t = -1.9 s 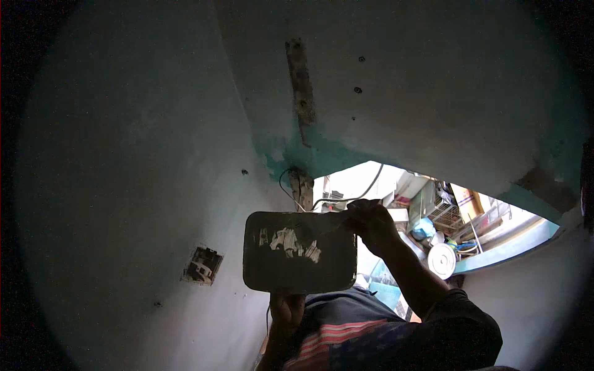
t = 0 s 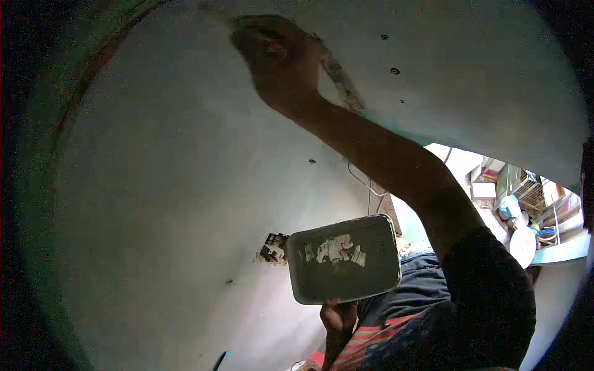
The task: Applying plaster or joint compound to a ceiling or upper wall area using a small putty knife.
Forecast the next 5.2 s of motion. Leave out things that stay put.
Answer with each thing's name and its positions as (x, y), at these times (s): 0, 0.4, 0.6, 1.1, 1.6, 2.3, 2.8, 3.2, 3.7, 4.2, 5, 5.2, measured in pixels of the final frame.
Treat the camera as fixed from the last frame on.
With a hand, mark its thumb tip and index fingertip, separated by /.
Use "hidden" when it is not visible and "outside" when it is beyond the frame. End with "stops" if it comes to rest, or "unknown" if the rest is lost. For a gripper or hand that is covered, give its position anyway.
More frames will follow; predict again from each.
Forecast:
rectangular plastic tray: (343, 259) (336, 267) (334, 267) (339, 258) (339, 257) (341, 257) (342, 253) (342, 254) (343, 252) stops
small flat paintbrush: (230, 22) (192, 11) (190, 9) (190, 12) (200, 9) (212, 12) (202, 9) (214, 1) (210, 2) (194, 10) (208, 2) (208, 1)
left hand: (335, 299)/(332, 278) (335, 307)/(329, 288) (333, 307)/(327, 287) (336, 299)/(331, 280) (339, 299)/(334, 280) (343, 297)/(336, 277) (343, 294)/(339, 275) (344, 294)/(335, 275) (345, 293)/(339, 273) (342, 290)/(335, 272) stops
right hand: (243, 46)/(247, 35) (196, 25)/(199, 15) (193, 20)/(195, 11) (202, 20)/(202, 11) (207, 22)/(206, 14) (222, 27)/(223, 24) (215, 25)/(214, 19) (216, 20)/(209, 9) (218, 17)/(210, 6) (209, 24)/(200, 14) (205, 22)/(201, 17) (201, 24)/(198, 18)

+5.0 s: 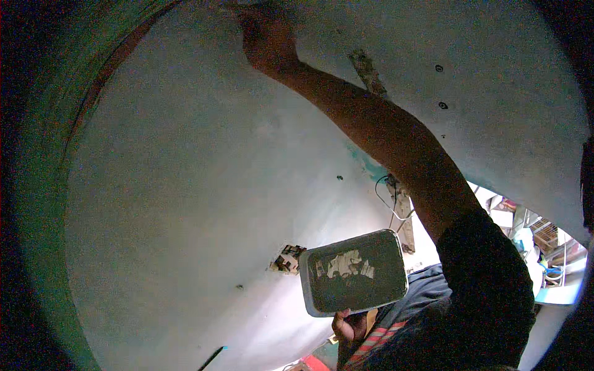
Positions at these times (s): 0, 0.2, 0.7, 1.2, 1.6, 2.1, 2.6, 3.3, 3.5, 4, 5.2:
rectangular plastic tray: (354, 274) (353, 273) (353, 273) (354, 272) (353, 272) (349, 275) (348, 274) (344, 278) stops
small flat paintbrush: (233, 7) (232, 7) (225, 8) (200, 33) (213, 22) (242, 27) (239, 12) (168, 42) hidden hidden hidden
left hand: (346, 311)/(343, 292) (346, 310)/(343, 290) (345, 310)/(343, 292) (349, 310)/(345, 290) (348, 310)/(343, 290) (344, 312)/(342, 291) (341, 313)/(338, 292) (338, 316)/(335, 296) stops
right hand: (229, 30)/(225, 23) (224, 33)/(221, 25) (225, 33)/(218, 25) (213, 42)/(208, 34) (222, 34)/(220, 29) (255, 43)/(253, 34) (251, 11)/(245, 9) (188, 41)/(191, 32) (169, 60)/(171, 48) (194, 33)/(193, 23) (212, 19)/(211, 9)

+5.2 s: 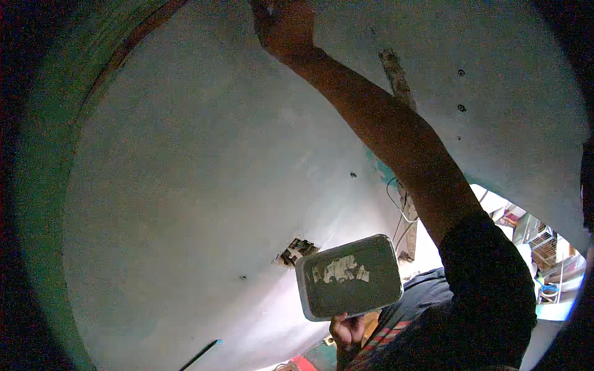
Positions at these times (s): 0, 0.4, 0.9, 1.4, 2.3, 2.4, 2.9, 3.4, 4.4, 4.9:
small flat paintbrush: hidden (226, 7) (255, 12) (263, 1) (140, 89) (175, 47) (137, 91) (122, 133) (251, 5) (139, 63)
left hand: (341, 315)/(339, 295) (341, 314)/(341, 295) (343, 312)/(340, 295) (343, 308)/(342, 289) (345, 308)/(343, 288) (343, 309)/(341, 291) (337, 311)/(340, 294) (334, 313)/(338, 297) (352, 309)/(343, 292) (336, 309)/(337, 289)
right hand: outside (220, 29)/(213, 10) (244, 28)/(242, 20) (269, 12)/outside (156, 115)/(140, 102) (187, 69)/(177, 51) (148, 126)/(134, 114) (134, 149)/(131, 138) (257, 8)/(262, 5) (152, 88)/(146, 80)

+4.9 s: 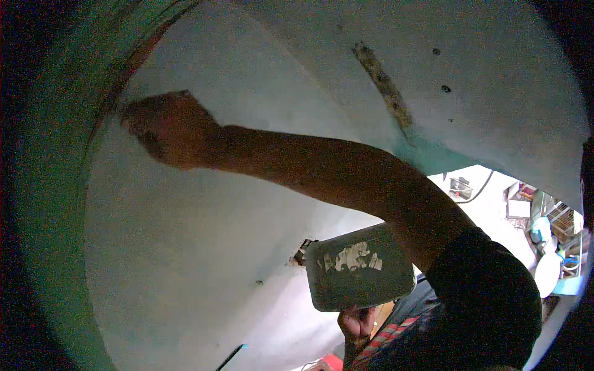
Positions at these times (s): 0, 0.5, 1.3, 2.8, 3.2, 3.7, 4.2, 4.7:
rectangular plastic tray: (360, 267) (362, 274) (361, 274) (359, 277) (366, 285) (373, 268) (398, 245) (397, 246)
small flat paintbrush: (126, 111) (175, 93) (254, 78) hidden (149, 255) (379, 220) (425, 231) (412, 247)
left hand: (349, 304)/(350, 284) (354, 311)/(353, 293) (351, 311)/(349, 291) (346, 313)/(348, 303) (351, 302)/(357, 291) (362, 296)/(364, 289) (378, 268)/(385, 261) (385, 279)/(384, 262)
right hand: (143, 131)/(136, 125) (265, 28)/(265, 24) (257, 93)/(255, 82) (219, 97)/(216, 91) (170, 272)/(161, 260) (396, 225)/(401, 216) (438, 238)/(445, 237) (414, 255)/(415, 250)

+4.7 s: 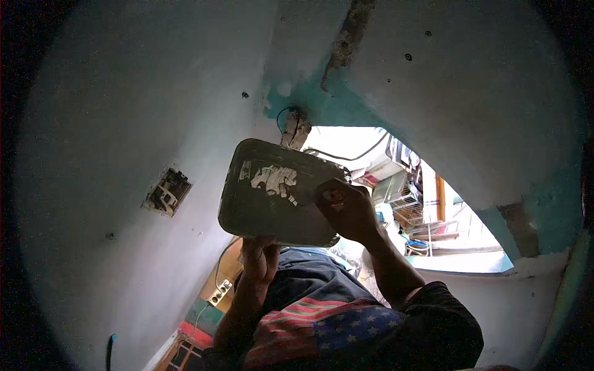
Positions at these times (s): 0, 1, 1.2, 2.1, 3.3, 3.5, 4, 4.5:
rectangular plastic tray: (281, 194) (281, 195) (283, 195) (277, 202) (292, 200) (283, 203) stops
small flat paintbrush: (315, 190) (325, 165) (341, 112) outside hidden outside outside outside
left hand: (270, 238)/(263, 215) (273, 235)/(262, 215) (274, 235)/(263, 211) (266, 238)/(261, 235) (268, 237)/(265, 232) (264, 240)/(262, 233) (265, 238)/(260, 233) (268, 233)/(263, 228)
right hand: (319, 200)/(319, 193) (353, 157)/(343, 166) (364, 118)/(358, 115) outside outside outside outside outside

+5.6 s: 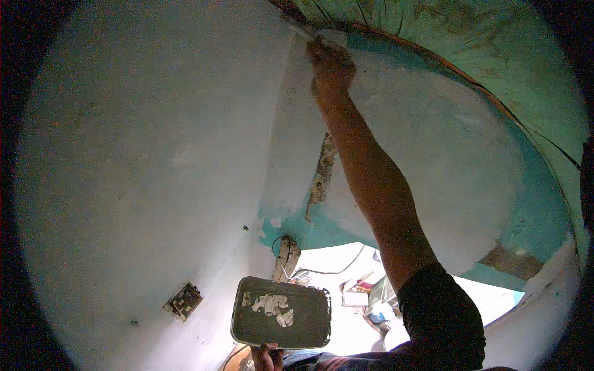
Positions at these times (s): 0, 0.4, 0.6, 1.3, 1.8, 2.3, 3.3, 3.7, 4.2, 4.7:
rectangular plastic tray: (280, 313) (279, 315) (281, 313) (277, 315) (277, 315) (276, 316) (280, 316) (277, 318) (272, 319) (264, 320)
small flat paintbrush: (307, 36) (304, 85) (298, 54) (296, 58) (282, 163) (288, 119) (323, 40) (320, 44) (320, 44) (314, 28)
left hand: (261, 340)/(263, 337) (264, 345)/(267, 344) (261, 341)/(261, 335) (264, 343)/(262, 341) (261, 346)/(259, 344) (264, 344)/(261, 338) (266, 346)/(268, 342) (264, 347)/(265, 344) (266, 355)/(262, 340) (252, 364)/(244, 350)
right hand: (309, 51)/(313, 50) (306, 106)/(312, 100) (296, 80)/(296, 80) (299, 79)/(303, 73) (289, 173)/(288, 168) (302, 135)/(303, 127) (327, 46)/(334, 42) (323, 52)/(323, 47) (323, 49)/(322, 45) (313, 10)/(312, 13)

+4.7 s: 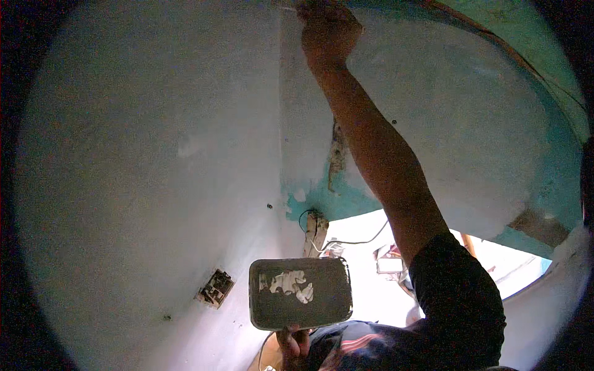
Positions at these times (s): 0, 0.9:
small flat paintbrush: (297, 9) (185, 32)
left hand: (288, 336)/(281, 323) (299, 321)/(295, 309)
right hand: outside (209, 45)/(200, 42)

